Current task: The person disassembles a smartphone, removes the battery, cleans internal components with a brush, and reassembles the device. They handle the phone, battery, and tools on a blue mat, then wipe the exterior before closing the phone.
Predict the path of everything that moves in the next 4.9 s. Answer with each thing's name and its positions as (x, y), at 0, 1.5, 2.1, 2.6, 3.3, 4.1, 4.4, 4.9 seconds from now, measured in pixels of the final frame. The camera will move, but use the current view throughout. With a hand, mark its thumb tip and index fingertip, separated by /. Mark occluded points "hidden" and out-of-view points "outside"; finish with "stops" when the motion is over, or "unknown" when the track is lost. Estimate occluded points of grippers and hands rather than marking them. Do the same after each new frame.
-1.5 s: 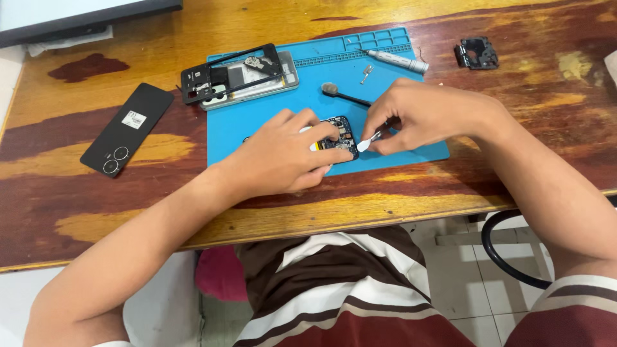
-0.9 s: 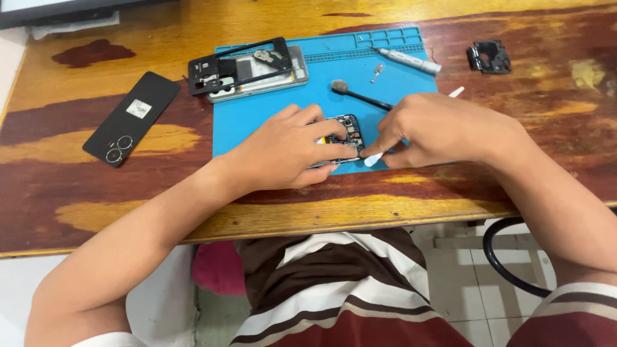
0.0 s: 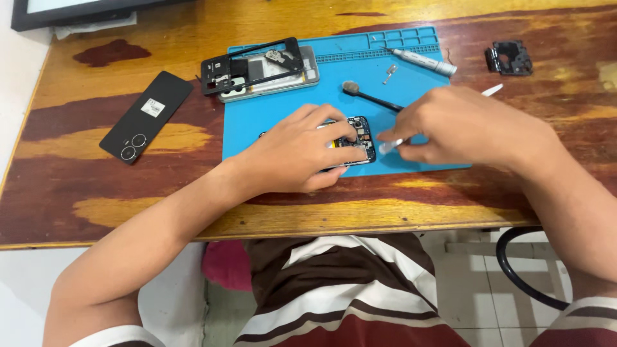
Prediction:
metal pry tool: (434, 120) (435, 117) (431, 118) (406, 135) (396, 141) (393, 141) (394, 143) (403, 124)
right hand: (402, 155)/(378, 140) (401, 149)/(374, 134) (399, 151)/(373, 137) (388, 154)/(373, 151) (382, 168)/(374, 158) (384, 165)/(374, 155) (385, 165)/(375, 153) (391, 147)/(384, 134)

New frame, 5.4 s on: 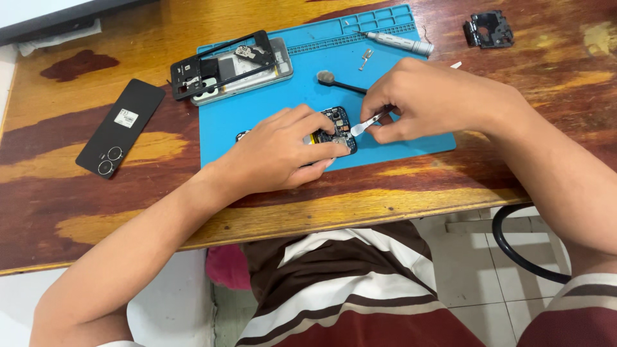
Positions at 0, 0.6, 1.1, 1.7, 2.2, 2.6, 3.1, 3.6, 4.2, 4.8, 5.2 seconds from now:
metal pry tool: (388, 110) (387, 110) (387, 110) (403, 111) (405, 113) (404, 113) (418, 92) (413, 97) (408, 102) (410, 101) (400, 117)
right hand: (376, 136)/(367, 123) (376, 136)/(367, 123) (377, 136)/(369, 124) (379, 170)/(350, 159) (380, 167)/(356, 154) (377, 167)/(355, 155) (386, 144)/(367, 126) (381, 144)/(363, 132) (382, 148)/(360, 139) (383, 145)/(362, 134) (383, 159)/(355, 147)

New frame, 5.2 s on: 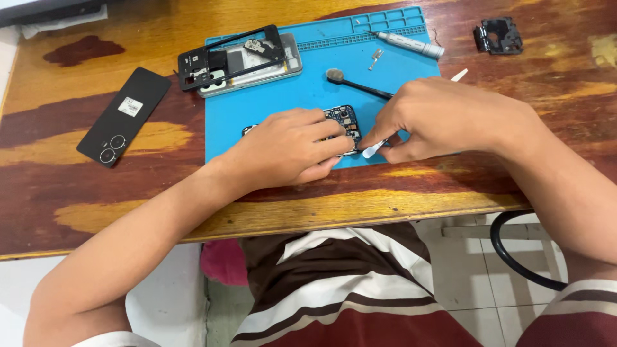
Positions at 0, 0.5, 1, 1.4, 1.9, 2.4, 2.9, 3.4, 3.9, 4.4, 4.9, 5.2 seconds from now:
metal pry tool: (405, 120) (418, 116) (417, 116) (428, 99) (415, 113) (414, 119) (414, 120) (412, 120) (408, 125) (401, 134) stops
right hand: (386, 161)/(359, 147) (385, 167)/(368, 150) (384, 168)/(366, 151) (391, 146)/(375, 132) (383, 163)/(364, 150) (387, 174)/(362, 152) (389, 175)/(361, 151) (385, 176)/(364, 154) (381, 172)/(354, 150) (382, 177)/(357, 146) (377, 177)/(353, 146) (382, 179)/(352, 151)

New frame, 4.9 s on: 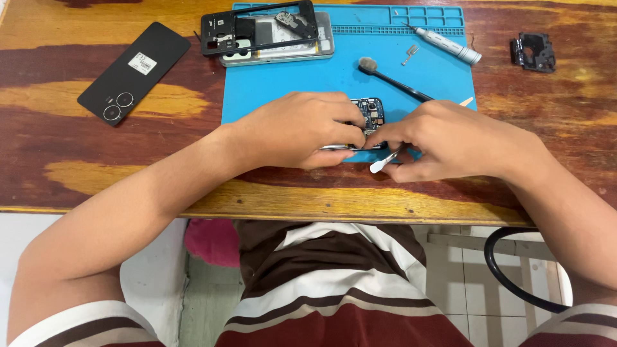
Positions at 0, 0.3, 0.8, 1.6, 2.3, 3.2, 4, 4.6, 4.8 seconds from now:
opened smartphone with exposed battery and board: (341, 124) (341, 124) (341, 124) (335, 127) (327, 124) (322, 127) (329, 124) stops
metal pry tool: (415, 139) (416, 139) (415, 137) (425, 127) (416, 126) (414, 125) (427, 122) stops
left hand: (347, 161)/(356, 146) (345, 161)/(356, 145) (343, 161)/(354, 147) (344, 160)/(353, 137) (332, 155)/(339, 137) (328, 184)/(334, 132) (340, 152)/(344, 109) (343, 158)/(344, 112) (342, 158)/(344, 113)
right hand: (385, 176)/(364, 141) (390, 179)/(364, 147) (395, 173)/(366, 143) (396, 164)/(370, 136) (387, 172)/(363, 139) (380, 175)/(354, 138) (402, 162)/(373, 129) (392, 167)/(371, 131) (391, 167)/(371, 131)

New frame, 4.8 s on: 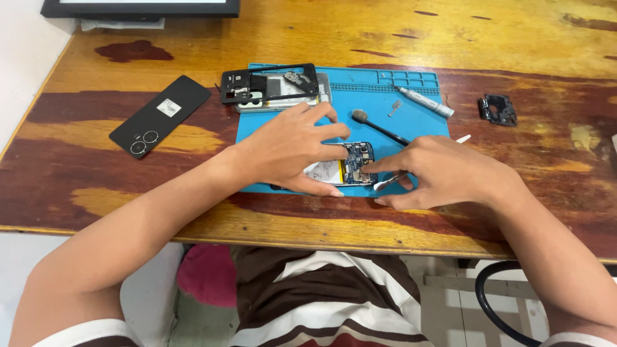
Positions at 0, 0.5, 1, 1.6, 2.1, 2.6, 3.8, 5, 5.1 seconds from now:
opened smartphone with exposed battery and board: (325, 169) (334, 165) (334, 163) (338, 165) (345, 161) (337, 154) stops
metal pry tool: (411, 168) (415, 163) (417, 162) (413, 164) (415, 158) (417, 146) (410, 111) (388, 195) (387, 192)
left hand: (337, 196)/(340, 157) (342, 190)/(344, 151) (344, 191)/(350, 168) (343, 195)/(342, 175) (346, 189)/(340, 172) (297, 181)/(309, 126) (320, 197)/(337, 117) (317, 196)/(341, 149) (317, 195)/(340, 150)
right hand: (383, 206)/(364, 173) (389, 199)/(367, 168) (388, 199)/(371, 167) (384, 201)/(370, 171) (392, 195)/(371, 167) (387, 179)/(377, 139) (413, 105)/(407, 106) (369, 200)/(367, 191) (366, 198)/(363, 189)

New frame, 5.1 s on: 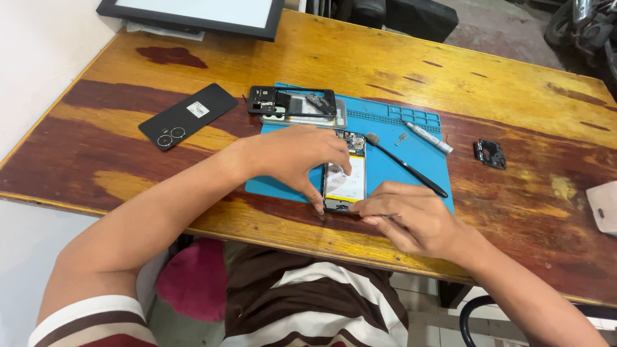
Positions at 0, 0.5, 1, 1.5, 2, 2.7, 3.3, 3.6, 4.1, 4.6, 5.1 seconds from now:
metal pry tool: (388, 216) (337, 218) (422, 220) (405, 156) (418, 155) (417, 162) (400, 191) (400, 190) (398, 194) (398, 193) (411, 186)
black toothbrush: (407, 167) (407, 167) (407, 167) (396, 160) (409, 161) (395, 173) (368, 201) (368, 200) (365, 205) (365, 206) (384, 202)
left hand: (318, 213)/(344, 174) (312, 214)/(341, 184) (325, 206)/(330, 195) (325, 219)/(342, 202) (333, 219)/(347, 208) (331, 218)/(339, 194) (329, 186)/(350, 162) (335, 183)/(351, 172) (334, 185)/(347, 173) (332, 187)/(347, 173) (328, 173)/(345, 163)
right hand: (367, 220)/(365, 210) (356, 248)/(353, 234) (399, 203)/(395, 203) (393, 171)/(403, 159) (410, 165)/(415, 156) (404, 184)/(404, 174) (380, 199)/(386, 212) (378, 200)/(402, 213) (374, 206)/(395, 215) (377, 207)/(401, 213) (389, 202)/(420, 210)

